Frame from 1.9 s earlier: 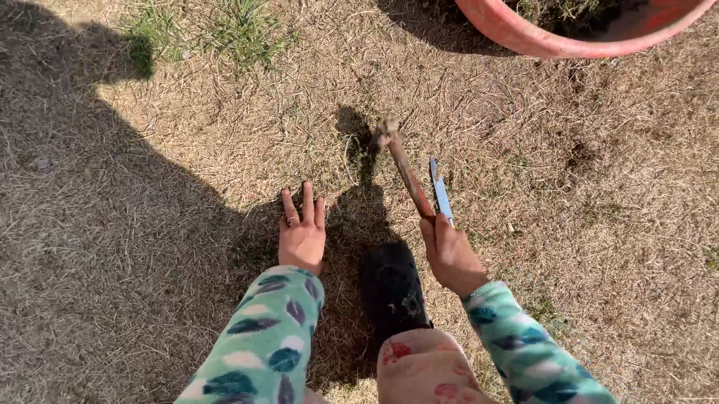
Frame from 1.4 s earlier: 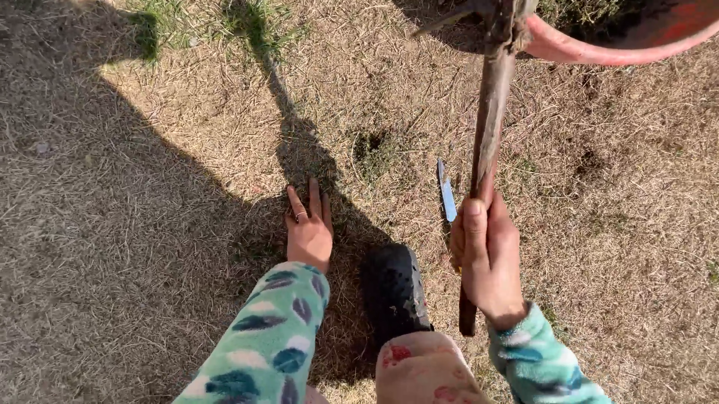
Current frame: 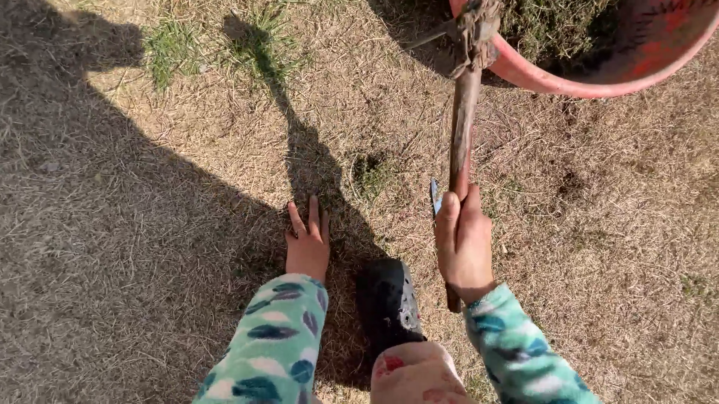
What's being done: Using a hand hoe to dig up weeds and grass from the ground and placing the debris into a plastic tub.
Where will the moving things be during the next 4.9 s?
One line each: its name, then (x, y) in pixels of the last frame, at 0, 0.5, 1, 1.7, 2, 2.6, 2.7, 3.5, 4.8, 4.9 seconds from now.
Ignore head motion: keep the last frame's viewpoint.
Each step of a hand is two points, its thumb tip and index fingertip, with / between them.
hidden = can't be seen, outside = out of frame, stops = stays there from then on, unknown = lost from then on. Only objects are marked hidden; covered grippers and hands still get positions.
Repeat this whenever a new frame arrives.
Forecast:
wooden-handled hand hoe: (462, 146) (457, 216) (417, 209) (417, 215) (482, 176) (424, 205) (462, 165) (461, 165) (431, 179) (414, 222)
left hand: (301, 253)/(324, 215) (310, 247)/(327, 209) (309, 247)/(322, 213) (313, 245)/(324, 214) (318, 246)/(323, 215) (314, 251)/(325, 215) (310, 251)/(323, 215) (303, 244)/(327, 211) stops
right hand: (445, 203)/(438, 211) (458, 266)/(445, 270) (423, 243)/(425, 261) (416, 264)/(417, 272) (468, 224)/(451, 233) (422, 246)/(423, 261) (449, 208)/(439, 222) (442, 227)/(438, 231) (440, 239)/(451, 201) (421, 272)/(425, 236)

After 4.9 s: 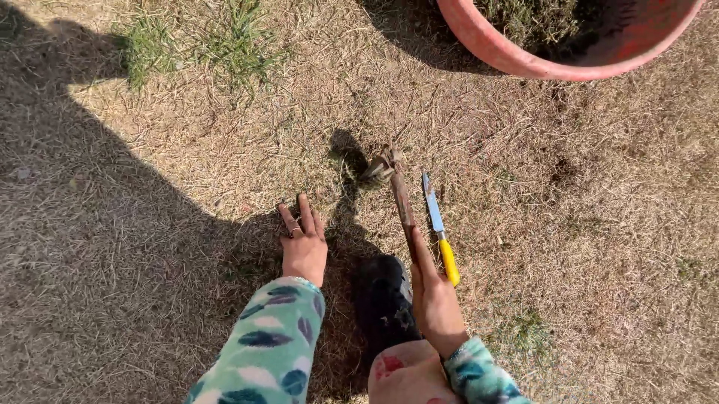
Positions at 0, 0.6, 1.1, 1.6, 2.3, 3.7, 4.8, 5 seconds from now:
wooden-handled hand hoe: (406, 217) (408, 217) (425, 164) (445, 146) (443, 190) (447, 175) (464, 186) (461, 186)
small clump of green weeds: (352, 174) (352, 174) (352, 174) (352, 174) (352, 174) (352, 174) (423, 149) (488, 59)
left hand: (299, 243)/(316, 210) (301, 244)/(318, 209) (299, 243)/(317, 209) (303, 246)/(313, 213) (304, 248)/(314, 214) (302, 259)/(322, 212) (415, 166)/(411, 143) (474, 81)/(467, 58)
right hand: (415, 267)/(418, 230) (419, 269)/(419, 232) (434, 238)/(447, 201) (444, 228)/(453, 182) (449, 239)/(447, 205) (463, 208)/(455, 181) (480, 216)/(470, 198) (477, 217)/(469, 198)

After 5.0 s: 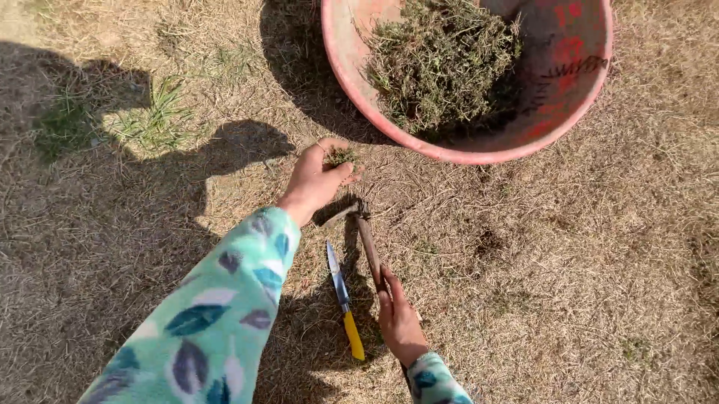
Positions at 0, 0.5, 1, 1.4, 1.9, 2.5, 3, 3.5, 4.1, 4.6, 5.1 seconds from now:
wooden-handled hand hoe: (372, 258) (365, 277) (322, 250) (326, 238) (329, 260) (328, 274) (328, 279) (334, 275) (333, 282) (339, 278) (327, 280)
left hand: (351, 168)/(348, 145) (298, 199)/(296, 159) (265, 310)/(270, 254) (271, 314)/(265, 249) (256, 306)/(268, 250) (256, 303)/(270, 251) (260, 309)/(269, 251) (264, 314)/(267, 252) (260, 311)/(270, 250) (254, 307)/(272, 252) (252, 307)/(269, 249)
right hand: (385, 293)/(381, 271) (367, 304)/(361, 314) (326, 286)/(326, 289) (324, 272)/(321, 285) (331, 284)/(328, 293) (333, 297)/(332, 316) (330, 302)/(330, 320) (339, 296)/(336, 307) (338, 308)/(338, 313) (345, 304)/(344, 317) (334, 306)/(333, 319)

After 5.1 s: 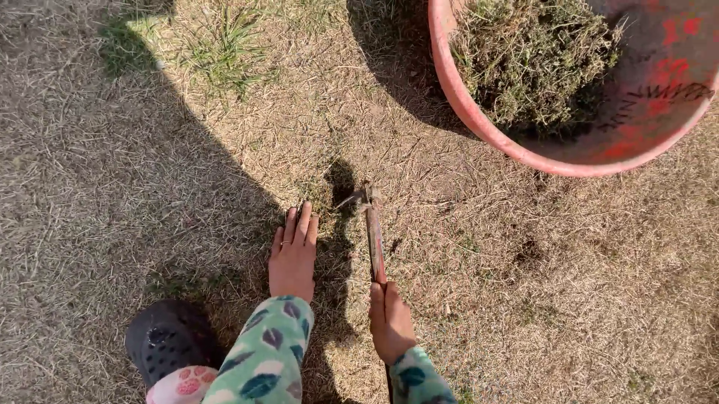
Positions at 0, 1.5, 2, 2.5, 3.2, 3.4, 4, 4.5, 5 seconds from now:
wooden-handled hand hoe: (376, 258) (379, 268) (379, 269) (380, 263) (392, 270) (409, 245) (388, 275) (445, 287) (447, 292)
tuft of weeds with soil: (318, 199) (318, 199) (318, 199) (318, 199) (318, 199) (318, 199) (318, 199) (318, 199) (340, 210)
left hand: (294, 268)/(321, 215) (302, 276)/(322, 215) (301, 274)/(323, 215) (299, 270)/(322, 215) (307, 281)/(323, 217) (306, 277)/(322, 214) (307, 282)/(321, 216) (345, 261)/(341, 212) (344, 240)/(342, 220)
right hand: (381, 285)/(375, 296) (381, 294)/(376, 303) (383, 295)/(379, 302) (380, 300)/(378, 302) (391, 307)/(381, 314) (402, 283)/(389, 287) (393, 296)/(383, 299) (439, 311)/(431, 329) (441, 310)/(429, 328)

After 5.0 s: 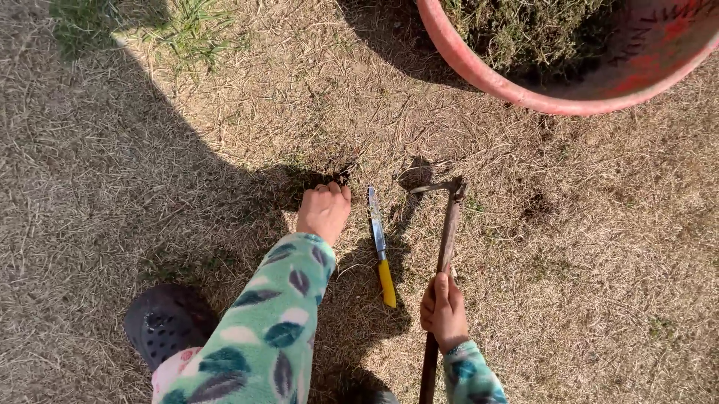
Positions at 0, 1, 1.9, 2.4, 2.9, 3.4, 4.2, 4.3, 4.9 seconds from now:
wooden-handled hand hoe: (446, 256) (421, 263) (417, 259) (420, 261) (405, 246) (373, 242) (362, 236) (359, 237) (354, 223)
tuft of weeds with soil: (327, 181) (337, 151) (557, 95) (571, 30) hidden hidden hidden hidden hidden
left hand: (335, 212)/(331, 191) (345, 153)/(340, 170) (523, 103)/(495, 106) (522, 67)/(534, 15) (381, 109)/(406, 75) (283, 216)/(299, 185) (280, 236)/(295, 206) (279, 233)/(296, 208) (294, 235)/(299, 202)
right hand: (440, 275)/(430, 294) (420, 289)/(412, 300) (414, 288)/(403, 298) (418, 288)/(403, 296) (405, 280)/(391, 283) (376, 275)/(364, 272) (362, 268)/(356, 274) (358, 270)/(353, 272) (351, 246)/(345, 241)

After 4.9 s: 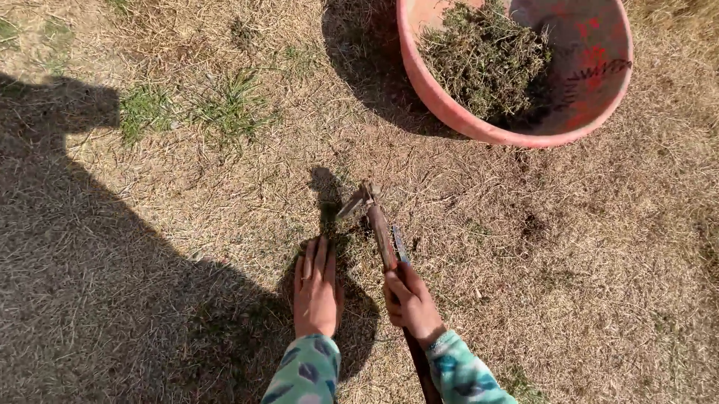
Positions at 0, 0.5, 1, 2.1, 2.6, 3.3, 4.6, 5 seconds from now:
wooden-handled hand hoe: (389, 256) (378, 229) (378, 214) (362, 263) (357, 265) (392, 229) (362, 279) (369, 254)
left hand: (330, 279)/(333, 246) (342, 285)/(332, 252) (342, 288)/(328, 253) (336, 287)/(330, 254) (336, 289)/(326, 254) (334, 290)/(323, 254) (337, 289)/(327, 256) (336, 289)/(327, 260)
right hand: (390, 276)/(382, 274) (379, 257)/(369, 270) (374, 257)/(363, 267) (366, 283)/(358, 296) (361, 283)/(354, 296) (382, 258)/(375, 277) (364, 291)/(354, 310) (373, 272)/(364, 283)

